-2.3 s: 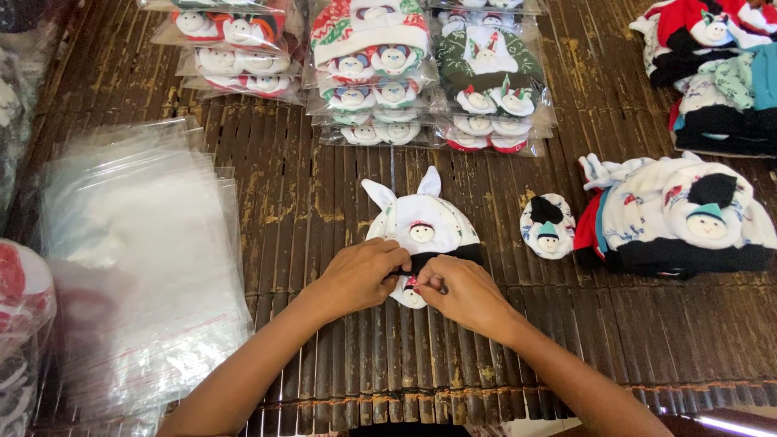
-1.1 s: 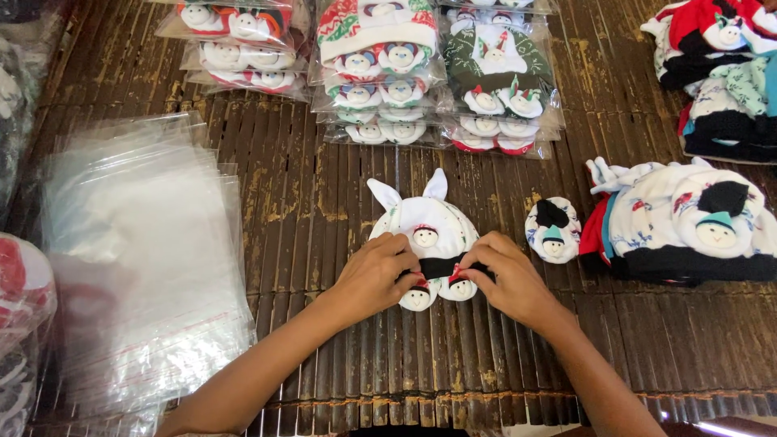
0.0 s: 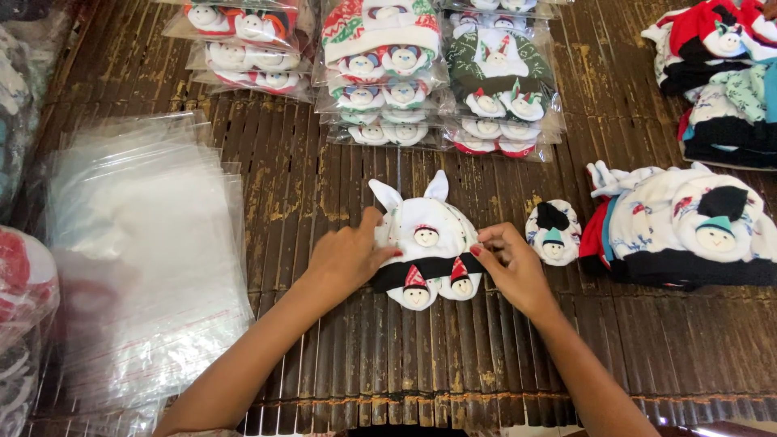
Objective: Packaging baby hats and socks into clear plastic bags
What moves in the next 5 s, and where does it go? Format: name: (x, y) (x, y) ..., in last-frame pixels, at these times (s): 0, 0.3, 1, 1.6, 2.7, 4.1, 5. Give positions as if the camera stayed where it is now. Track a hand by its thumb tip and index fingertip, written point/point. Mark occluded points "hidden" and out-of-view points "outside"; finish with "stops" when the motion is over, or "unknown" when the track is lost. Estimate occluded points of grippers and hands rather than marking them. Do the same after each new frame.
white eared baby hat with matching socks: (427, 246) (437, 247) (438, 247) (433, 247) (431, 249) (445, 250) (451, 260)
clear plastic bag: hidden hidden hidden hidden (210, 222) (442, 199) (444, 199)
left hand: (388, 251)/(374, 228) (391, 246)/(398, 228) (420, 273)/(418, 269) (316, 279)/(324, 250) (264, 230)/(263, 228) (399, 239)/(437, 216) (418, 228)/(444, 204)
right hand: (476, 248)/(480, 240) (488, 256)/(487, 247) (469, 280)/(467, 277) (474, 257)/(471, 253) (463, 265)/(457, 259) (480, 257)/(475, 251) (452, 255)/(458, 233)

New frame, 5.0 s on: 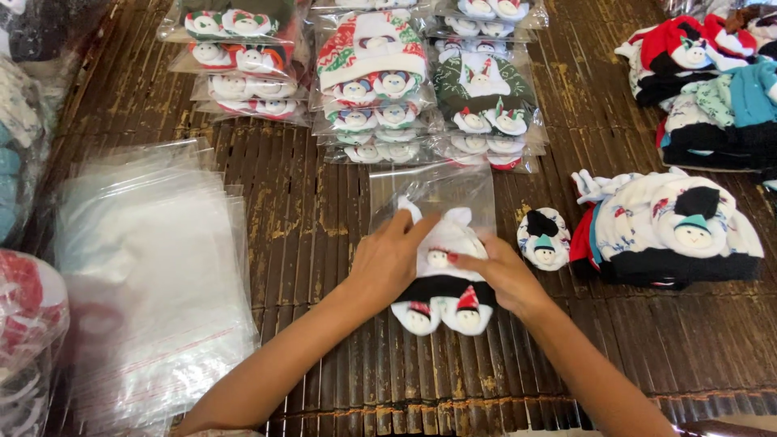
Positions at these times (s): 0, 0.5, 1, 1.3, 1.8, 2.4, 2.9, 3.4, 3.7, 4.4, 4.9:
white eared baby hat with matching socks: (442, 269) (450, 335) (443, 308) (446, 309) (444, 307) (448, 301) (448, 298) (447, 297) (448, 294) (447, 299) (449, 300)
clear plastic bag: (433, 212) (422, 235) (404, 230) (409, 228) (411, 228) (410, 230) (415, 229) (413, 230) (416, 230) (411, 235) (411, 235)
left hand: (410, 240)/(434, 217) (450, 293)/(440, 287) (444, 250)/(443, 257) (456, 262)/(457, 226) (444, 264)/(470, 219) (458, 281)/(467, 236) (399, 261)/(400, 257) (405, 231)/(403, 228) (424, 255)/(432, 239) (429, 303)/(445, 265) (431, 306)/(444, 271)
right hand: (444, 265)/(450, 244) (481, 329)/(468, 298) (440, 315)/(440, 289) (422, 319)/(426, 281) (427, 312)/(432, 296) (436, 302)/(455, 275) (479, 299)/(501, 283) (477, 304)/(499, 299) (449, 326)/(449, 309) (494, 315)/(494, 299) (485, 317)/(493, 287)

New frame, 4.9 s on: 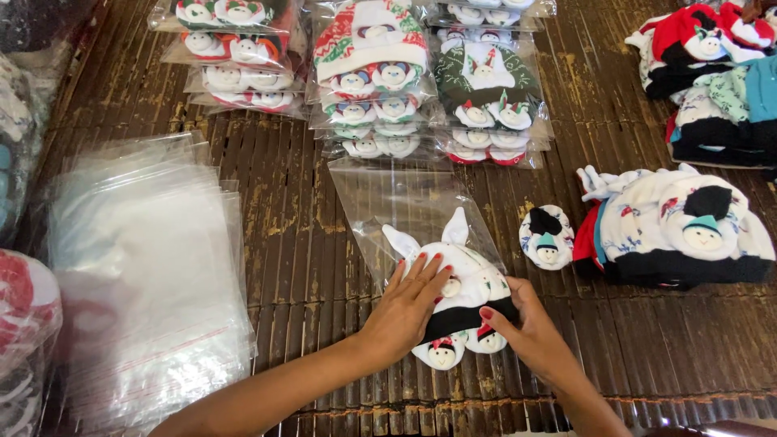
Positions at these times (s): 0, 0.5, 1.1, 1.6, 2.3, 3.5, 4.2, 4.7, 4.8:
white eared baby hat with matching socks: (452, 297) (453, 285) (441, 273) (441, 260) (447, 272) (424, 232) (421, 229) stops
clear plastic bag: (413, 231) (414, 229) (403, 238) (421, 240) (426, 245) (428, 249) (426, 249) (430, 262) (432, 261)
left hand: (433, 303)/(447, 267) (446, 288)/(455, 247) (450, 312)/(468, 257) (442, 327)/(492, 283) (467, 300)/(486, 272) (488, 330)/(503, 300) (490, 339)/(503, 298) (430, 305)/(435, 265) (421, 304)/(434, 268)
right hand: (488, 314)/(496, 284) (466, 310)/(473, 290) (469, 291)/(459, 276) (475, 292)/(467, 269) (480, 343)/(490, 302) (420, 266)/(412, 225) (426, 277)/(416, 250) (520, 323)/(515, 338) (514, 279)/(509, 286)

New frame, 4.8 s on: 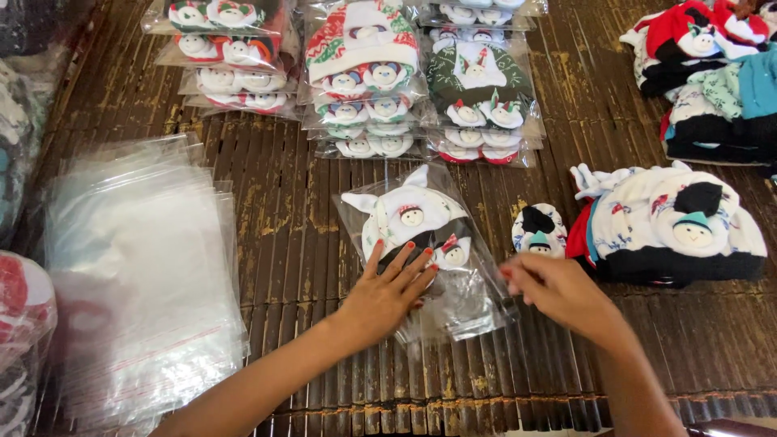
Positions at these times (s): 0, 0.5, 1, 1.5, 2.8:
white eared baby hat with matching socks: (416, 226) (415, 226) (422, 228) (422, 223) (438, 231)
clear plastic bag: (429, 260) (423, 260) (426, 260) (427, 249) (439, 232)
left hand: (419, 302)/(431, 266) (361, 264)/(360, 273) (361, 270)/(363, 269) (366, 271)/(367, 271) (384, 271)/(382, 239)
right hand: (510, 276)/(506, 284) (483, 257)/(479, 260) (492, 264)/(489, 269) (499, 258)/(492, 261) (505, 260)/(503, 226)

